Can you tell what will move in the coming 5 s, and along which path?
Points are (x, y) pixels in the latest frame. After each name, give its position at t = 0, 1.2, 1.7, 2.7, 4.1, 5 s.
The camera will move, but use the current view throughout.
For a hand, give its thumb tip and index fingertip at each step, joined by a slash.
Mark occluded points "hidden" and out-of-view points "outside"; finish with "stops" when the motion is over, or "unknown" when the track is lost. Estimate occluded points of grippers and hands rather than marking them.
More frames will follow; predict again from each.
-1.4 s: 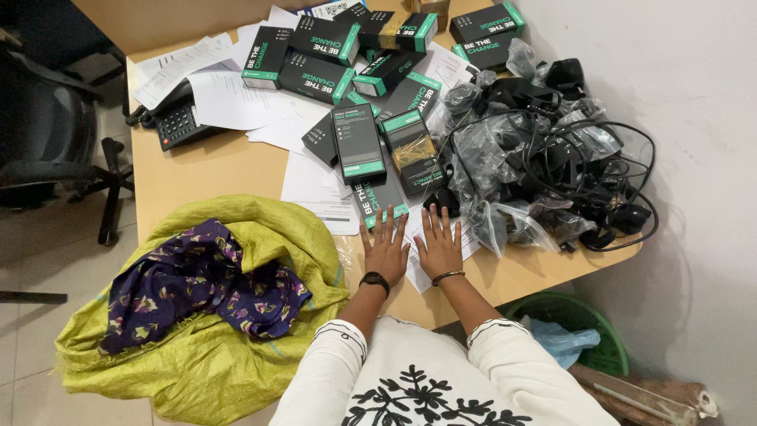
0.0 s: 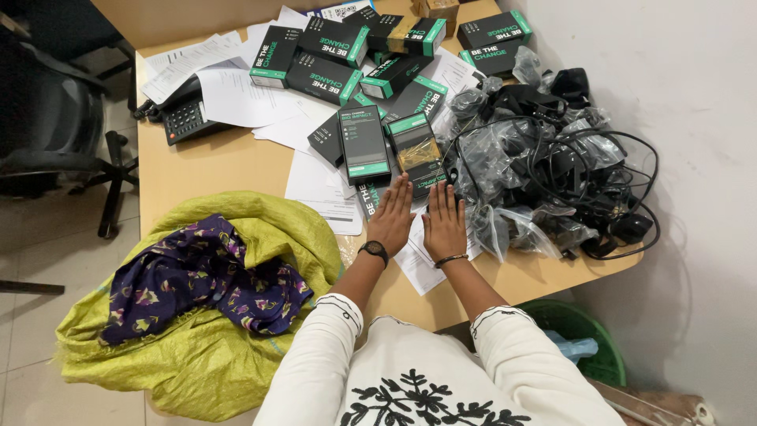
purple floral cloth: (203, 282) (203, 282) (202, 284) (456, 264) (459, 243) (404, 181)
taped black and green box: (415, 151) (415, 151) (415, 151) (410, 159) (399, 205) (378, 213)
left hand: (414, 213)/(407, 182) (337, 268)/(329, 239) (268, 324)/(246, 311) (421, 199)/(409, 202) (404, 243)/(366, 199) (409, 237)/(405, 210)
right hand: (424, 214)/(435, 186) (347, 256)/(339, 233) (293, 279)/(294, 274) (475, 251)/(470, 237) (484, 233)/(467, 228) (403, 208)/(410, 197)

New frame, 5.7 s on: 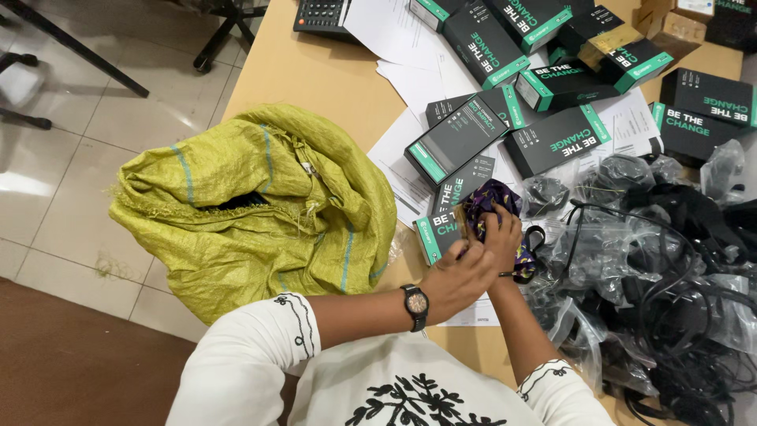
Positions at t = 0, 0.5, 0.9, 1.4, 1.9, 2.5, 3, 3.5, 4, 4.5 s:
purple floral cloth: (491, 211) (481, 217) (476, 232) (473, 232) (471, 227) (452, 237) (489, 219) (494, 239) (457, 265) (505, 298)
taped black and green box: (454, 232) (461, 230) (470, 218) (473, 217) (478, 219) (488, 217) (491, 223) (531, 244) (510, 226) (551, 284)
left hand: (476, 282)/(485, 271) (447, 258)/(459, 199) (447, 254)/(454, 199) (443, 261)/(447, 208) (442, 259)/(448, 210) (433, 255)/(428, 192) (447, 265)/(431, 198) (474, 264)/(470, 249) (451, 229)/(470, 235) (498, 286)/(468, 247)
right hand: (469, 228)/(482, 218) (478, 237)/(484, 221) (472, 253)/(469, 223) (468, 248)/(464, 223) (472, 233)/(469, 213) (444, 250)/(442, 227) (505, 194)/(520, 181) (505, 204)/(525, 198) (467, 253)/(478, 232) (498, 244)/(480, 244)

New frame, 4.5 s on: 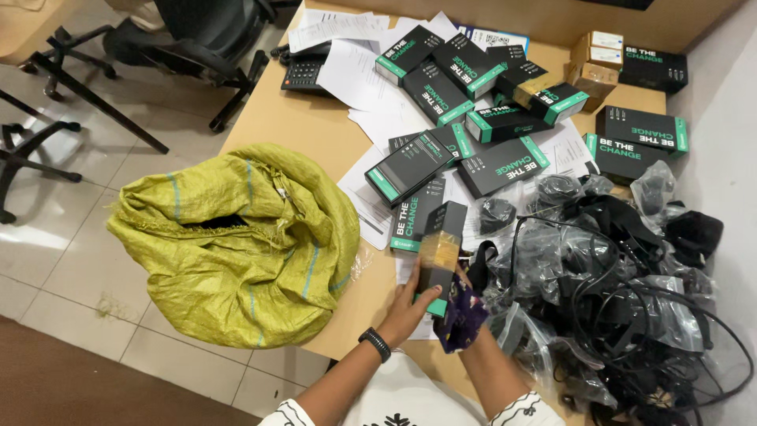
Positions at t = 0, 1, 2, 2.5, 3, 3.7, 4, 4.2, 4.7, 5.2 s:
purple floral cloth: (462, 315) (446, 332) (464, 259) (467, 229) (418, 243) (424, 290) (430, 332) (468, 306) (441, 280) (429, 260)
taped black and green box: (440, 256) (346, 313) (346, 313) (346, 313) (346, 313) (346, 313) (346, 313) (346, 313) hidden hidden
black and green box: (409, 167) (407, 160) (437, 270) (430, 271) (424, 226) (404, 255) (411, 296) (398, 309) (389, 318) (389, 318)
left hand: (440, 290)/(420, 261) (416, 197)/(410, 149) (434, 270)/(448, 260) (418, 253)/(442, 269) (387, 224)/(413, 232) (397, 241)/(400, 224) (403, 259)/(415, 260) (400, 288)/(417, 271) (422, 289)/(421, 250) (426, 244)/(436, 233)
right hand: (454, 262)/(439, 263) (456, 307)/(455, 296) (471, 226)/(480, 215) (449, 229)/(453, 211) (401, 270)/(405, 251) (435, 265)/(458, 247) (453, 280)/(452, 269) (492, 286)/(488, 283) (470, 277)/(473, 267) (430, 278)/(438, 249)

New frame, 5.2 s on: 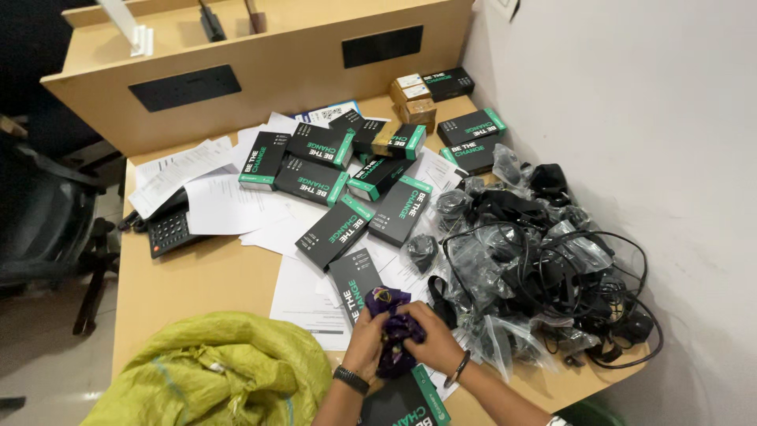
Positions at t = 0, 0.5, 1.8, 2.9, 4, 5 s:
purple floral cloth: (394, 325) (523, 174) (500, 146) (431, 337) (477, 139) hidden
black and green box: (474, 155) (474, 155) (466, 140) (294, 297) hidden hidden
black and green box: (471, 127) (471, 127) (487, 92) (362, 319) stops
black and green box: (447, 83) (447, 83) (447, 83) (447, 83) (443, 82) (480, 113)
left hand: (382, 312)/(385, 296) (466, 172)/(454, 159) (475, 176)/(479, 125) (330, 281)/(307, 263) (446, 105)/(436, 84) (483, 144)/(464, 100)
right hand: (406, 342)/(396, 312) (527, 123)/(531, 150) (491, 110)/(500, 112) (411, 290)/(408, 283) (464, 160)/(468, 147) (473, 165)/(472, 157)

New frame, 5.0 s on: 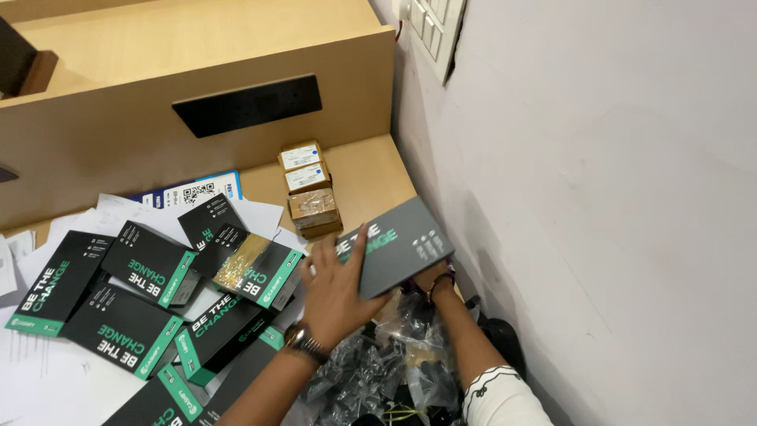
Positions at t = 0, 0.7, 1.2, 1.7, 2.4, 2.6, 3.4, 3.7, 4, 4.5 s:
purple floral cloth: hidden (407, 196) (339, 152) (374, 162) (361, 172) (407, 190) (392, 298) outside outside outside
black and green box: (390, 246) (245, 381) stops
left hand: (387, 303)/(361, 230) (413, 284)/(375, 230) (407, 293)/(386, 244) (412, 294)/(387, 237) (414, 292)/(385, 237) (419, 266)/(382, 229) (311, 382)/(314, 342) outside outside outside
right hand: (414, 267)/(416, 253) (390, 216)/(399, 191) (343, 170)/(340, 162) (392, 169)/(395, 151) (380, 184)/(369, 165) (421, 213)/(408, 193) (414, 296)/(406, 270) outside outside outside

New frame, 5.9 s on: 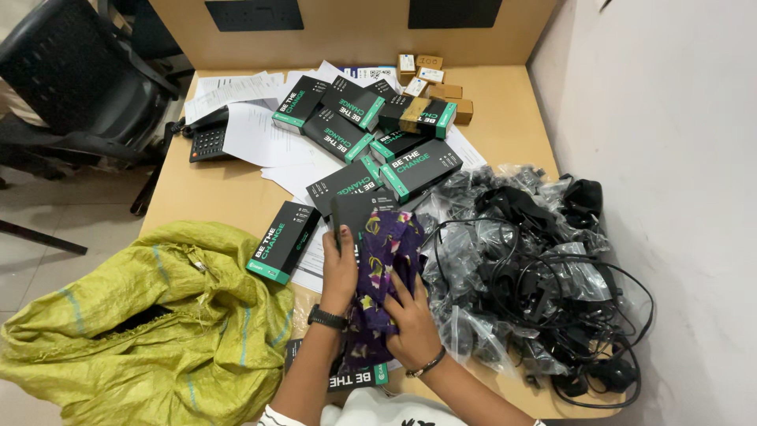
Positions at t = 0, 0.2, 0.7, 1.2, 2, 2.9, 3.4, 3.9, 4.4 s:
purple floral cloth: (381, 278) (424, 258) (415, 285) (477, 273) (419, 308) (493, 270) (542, 162) (526, 144) (526, 125)
black and green box: (358, 237) (393, 270) (360, 228) (404, 301) (378, 258) (453, 198) (523, 113) (527, 91) (520, 76)
left hand: (348, 230)/(349, 236) (398, 258)/(381, 253) (335, 236)/(346, 233) (340, 236)/(395, 262) (353, 232)/(368, 235) (433, 172)/(421, 160) (523, 133)/(503, 115) (525, 123)/(504, 98) (511, 114)/(499, 90)
right hand: (394, 320)/(380, 283) (412, 264)/(423, 233) (421, 266)/(417, 264) (459, 250)/(451, 237) (414, 308)/(430, 268) (476, 242)/(472, 235) (546, 130)/(538, 143) (535, 128)/(543, 126) (531, 120)/(550, 105)

